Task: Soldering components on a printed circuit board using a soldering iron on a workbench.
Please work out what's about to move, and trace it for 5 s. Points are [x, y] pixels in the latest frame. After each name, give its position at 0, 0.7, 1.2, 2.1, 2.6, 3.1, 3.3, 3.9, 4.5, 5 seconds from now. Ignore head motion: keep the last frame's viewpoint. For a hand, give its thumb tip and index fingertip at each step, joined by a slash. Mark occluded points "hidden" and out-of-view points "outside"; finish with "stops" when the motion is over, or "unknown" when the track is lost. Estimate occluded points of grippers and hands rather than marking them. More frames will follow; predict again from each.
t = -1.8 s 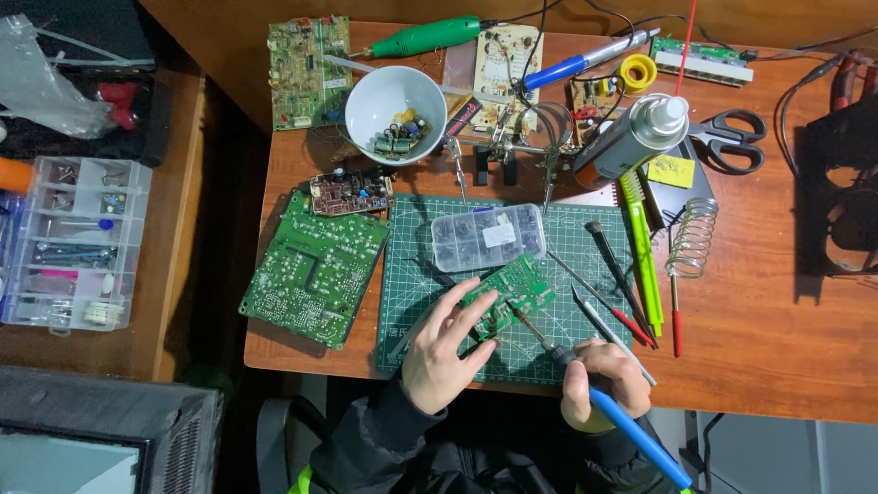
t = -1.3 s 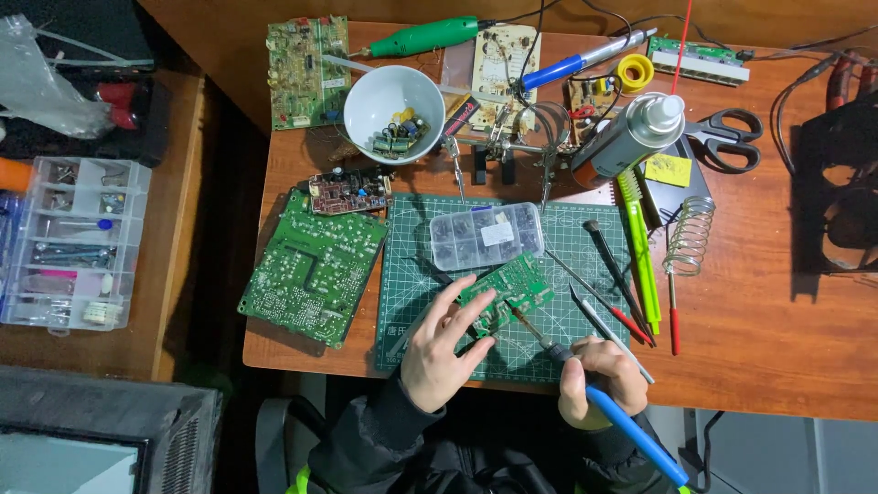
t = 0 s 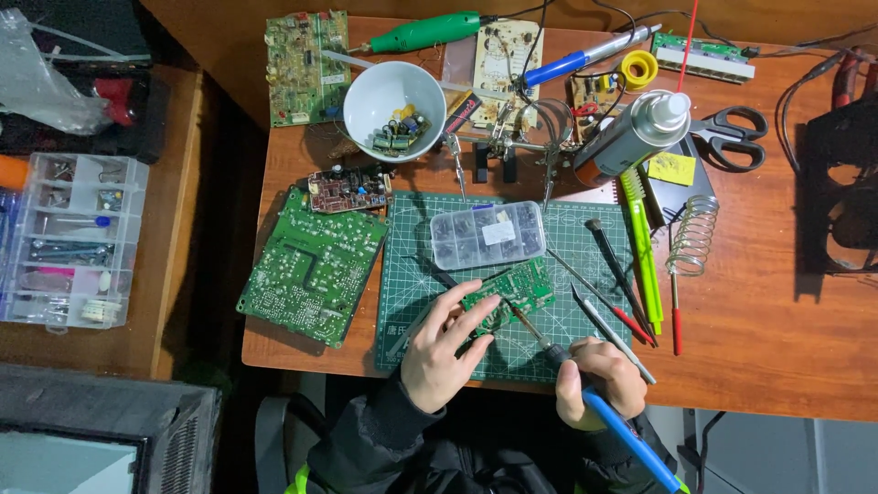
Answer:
right hand: [570, 360]/[576, 368] [575, 358]/[580, 369] [579, 359]/[581, 372] [583, 357]/[584, 369] [583, 354]/[584, 368] [588, 357]/[585, 367] [588, 356]/[586, 366] [587, 356]/[585, 366] [583, 355]/[583, 364] [578, 354]/[579, 363]

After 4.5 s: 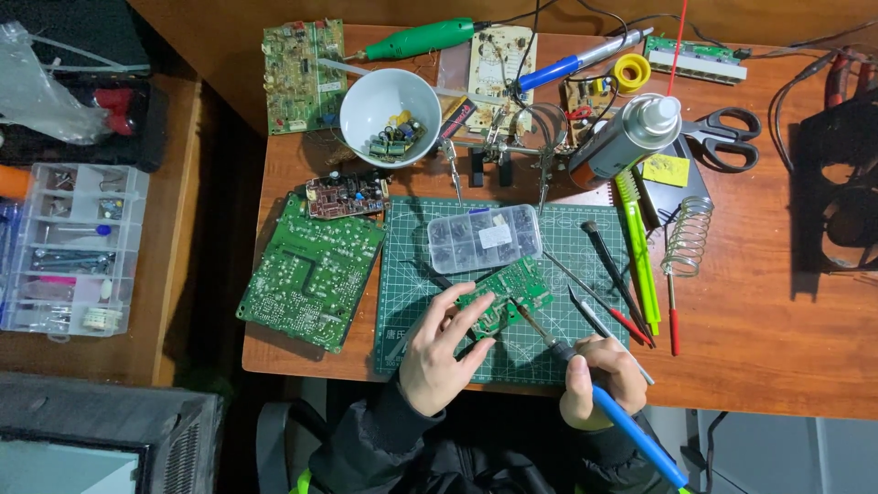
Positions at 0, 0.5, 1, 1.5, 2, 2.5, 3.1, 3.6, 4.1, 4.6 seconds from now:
blue-handled soldering iron with dark collar: [599, 395] [597, 395] [598, 392] [598, 392] [594, 398] [606, 399] [623, 392] [617, 382] stops
right hand: [579, 357]/[580, 366] [574, 355]/[576, 365] [577, 352]/[578, 363] [575, 351]/[576, 362] [568, 359]/[574, 369] [587, 362]/[588, 369] [606, 388]/[598, 358] [584, 348]/[601, 351] [581, 343]/[596, 363] [578, 343]/[589, 360]

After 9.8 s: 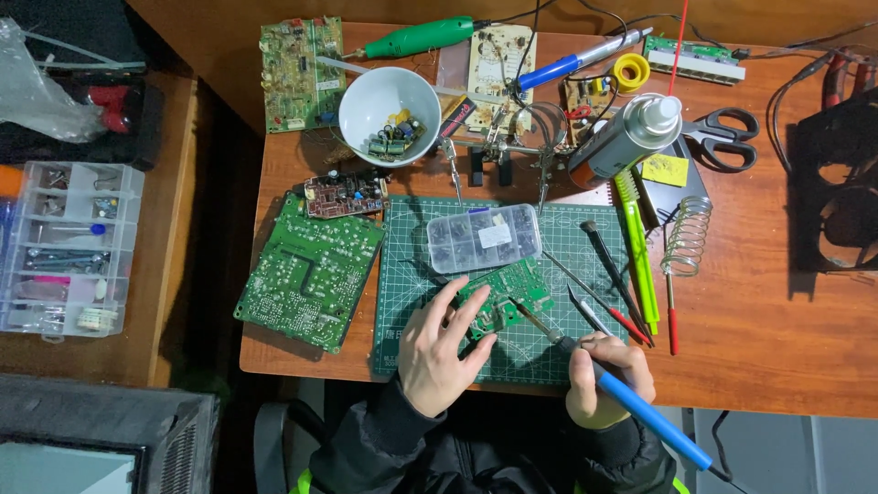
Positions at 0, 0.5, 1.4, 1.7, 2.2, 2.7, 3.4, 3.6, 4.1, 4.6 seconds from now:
blue-handled soldering iron with dark collar: [610, 384] [610, 386] [620, 394] [663, 416] [684, 424] [683, 431] [615, 378] [619, 376] [633, 381] [630, 378]
right hand: [582, 351]/[589, 354] [581, 354]/[590, 354] [596, 361]/[604, 366] [645, 378]/[650, 387] [663, 381]/[667, 396] [662, 384]/[661, 398] [584, 347]/[591, 352] [592, 346]/[598, 349] [609, 352]/[616, 356] [607, 349]/[614, 353]

